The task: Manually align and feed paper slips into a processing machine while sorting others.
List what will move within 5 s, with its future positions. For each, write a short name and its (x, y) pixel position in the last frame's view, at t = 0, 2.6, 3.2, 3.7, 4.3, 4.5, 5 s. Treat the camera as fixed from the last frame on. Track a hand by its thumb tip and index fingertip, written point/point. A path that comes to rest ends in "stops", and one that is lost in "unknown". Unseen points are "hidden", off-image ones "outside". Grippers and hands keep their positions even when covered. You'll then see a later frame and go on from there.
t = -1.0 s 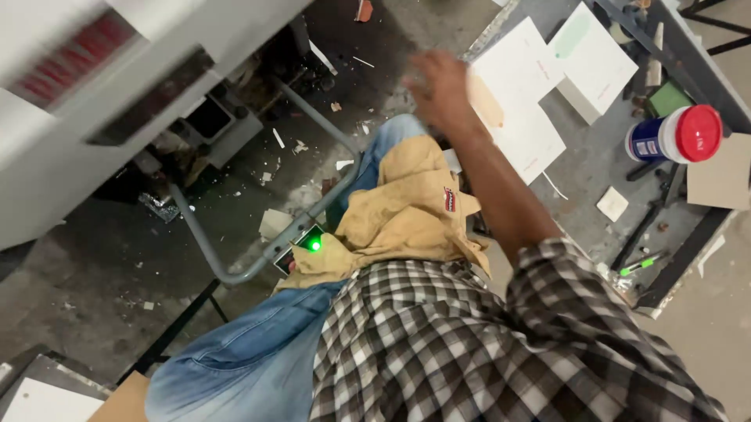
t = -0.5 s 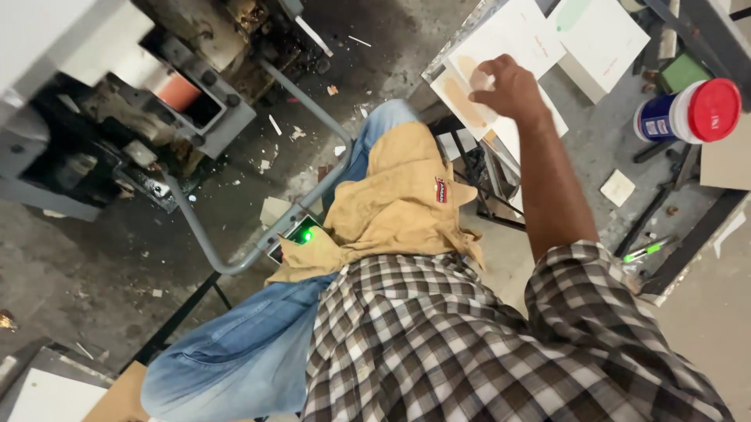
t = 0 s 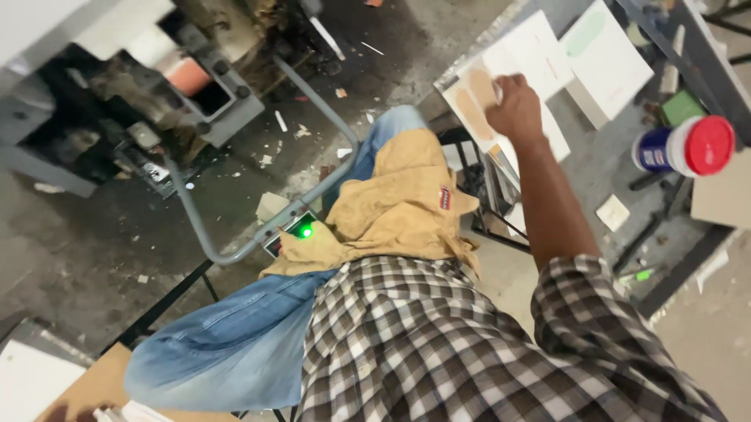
white paper slip with peach patch: (519, 63) hidden hidden hidden (94, 51) (137, 88) (44, 204)
white paper slip with peach patch: hidden (514, 53) (517, 50) (509, 53) (521, 50) (532, 46) (257, 77)

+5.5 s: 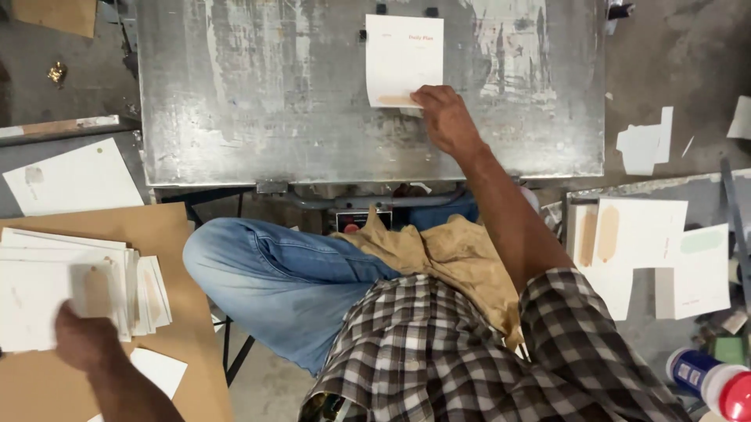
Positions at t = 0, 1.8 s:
white paper slip with peach patch: (640, 232) (682, 248)
left hand: (86, 314)/(77, 307) (145, 227)/(141, 212)
right hand: (427, 113)/(414, 99) (608, 261)/(622, 252)

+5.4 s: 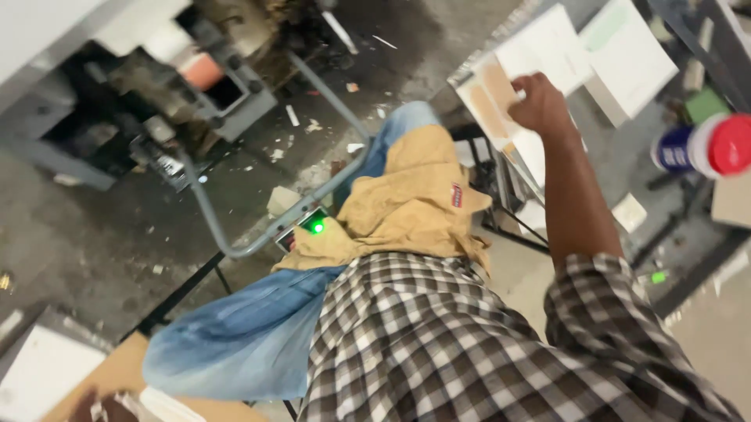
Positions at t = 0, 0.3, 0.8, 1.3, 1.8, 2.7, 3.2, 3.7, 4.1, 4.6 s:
white paper slip with peach patch: hidden hidden (131, 90) (125, 181) outside hidden hidden hidden outside outside
white paper slip with peach patch: (542, 56) (537, 60) (537, 51) (271, 68) (164, 98) hidden hidden hidden hidden (169, 95)
white paper slip with peach patch: hidden hidden (518, 60) (518, 60) (518, 60) (518, 60) (538, 58) (539, 55) (536, 62) (525, 42)
left hand: (124, 386)/(115, 377) (119, 249)/(106, 230) (228, 121)/(185, 91) (173, 206)/(176, 190) outside unknown
right hand: (517, 105)/(514, 85) (521, 91)/(517, 84) (541, 86)/(537, 76) (330, 109)/(309, 95) (228, 121)/(206, 120) (358, 63)/(360, 38) (497, 107)/(515, 77) (506, 106)/(515, 83) (527, 97)/(523, 87) (528, 75)/(521, 62)

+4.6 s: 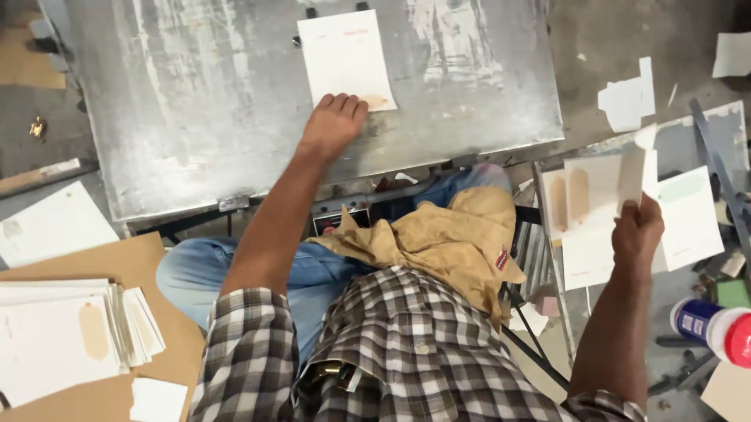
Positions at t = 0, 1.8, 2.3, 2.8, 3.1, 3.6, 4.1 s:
white paper slip with peach patch: (346, 61) hidden hidden hidden (59, 339) stops
white paper slip with peach patch: (636, 173) hidden hidden hidden hidden (345, 56) (278, 107)
white paper slip with peach patch: (598, 193) (598, 193) (640, 185) (635, 189) (631, 192) (635, 173) (412, 95)
right hand: (629, 201)/(627, 188) (465, 96)/(472, 84) (578, 211)/(609, 195) (586, 219)/(597, 203) (600, 217)/(599, 207) (623, 193)/(621, 186) (441, 138)/(430, 122)

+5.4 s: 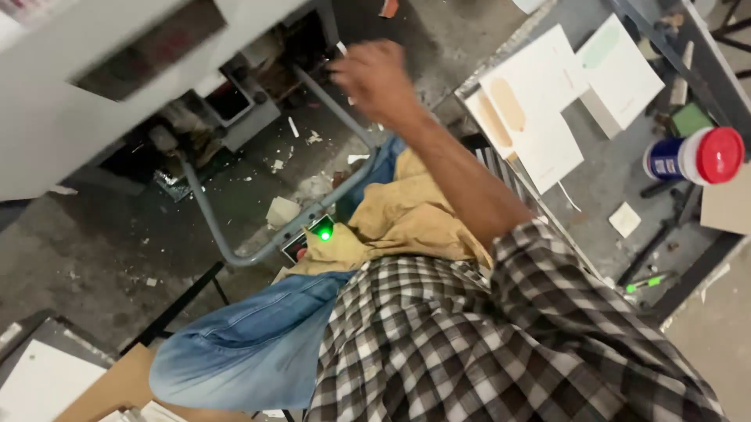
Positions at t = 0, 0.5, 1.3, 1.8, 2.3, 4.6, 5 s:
white paper slip with peach patch: hidden hidden hidden (203, 107) (146, 186) hidden outside
white paper slip with peach patch: (535, 82) (550, 79) (542, 84) (549, 73) (288, 103) hidden hidden
white paper slip with peach patch: hidden hidden hidden (508, 102) (508, 102) (547, 83) (538, 83)
right hand: (341, 78)/(338, 67) (509, 127)/(529, 103) (531, 117)/(525, 108) (547, 95)/(540, 90) (342, 127)/(325, 118) (516, 129)/(524, 112) (519, 119)/(515, 113)

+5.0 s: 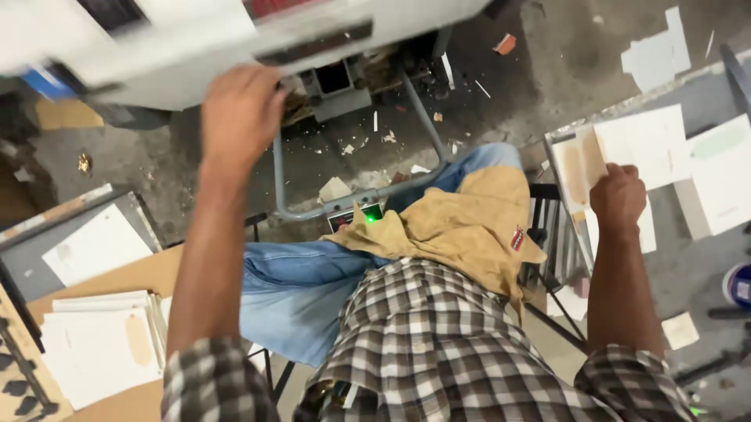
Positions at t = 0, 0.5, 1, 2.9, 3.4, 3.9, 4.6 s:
white paper slip with peach patch: hidden (323, 54) (163, 123) hidden hidden (94, 346) (94, 346)
white paper slip with peach patch: (641, 145) (657, 125) (375, 87) hidden hidden (323, 5) (225, 113)
white paper slip with peach patch: hidden (605, 143) (605, 143) (673, 130) (655, 129) (650, 133) (364, 73)
left hand: (283, 93)/(276, 77) (333, 113)/(338, 96) (150, 170)/(167, 137) unknown
right hand: (605, 174)/(603, 167) (636, 156)/(631, 151) (421, 121)/(406, 111) (598, 168)/(624, 149) (599, 169)/(608, 150) (629, 158)/(625, 150) (422, 112)/(402, 98)

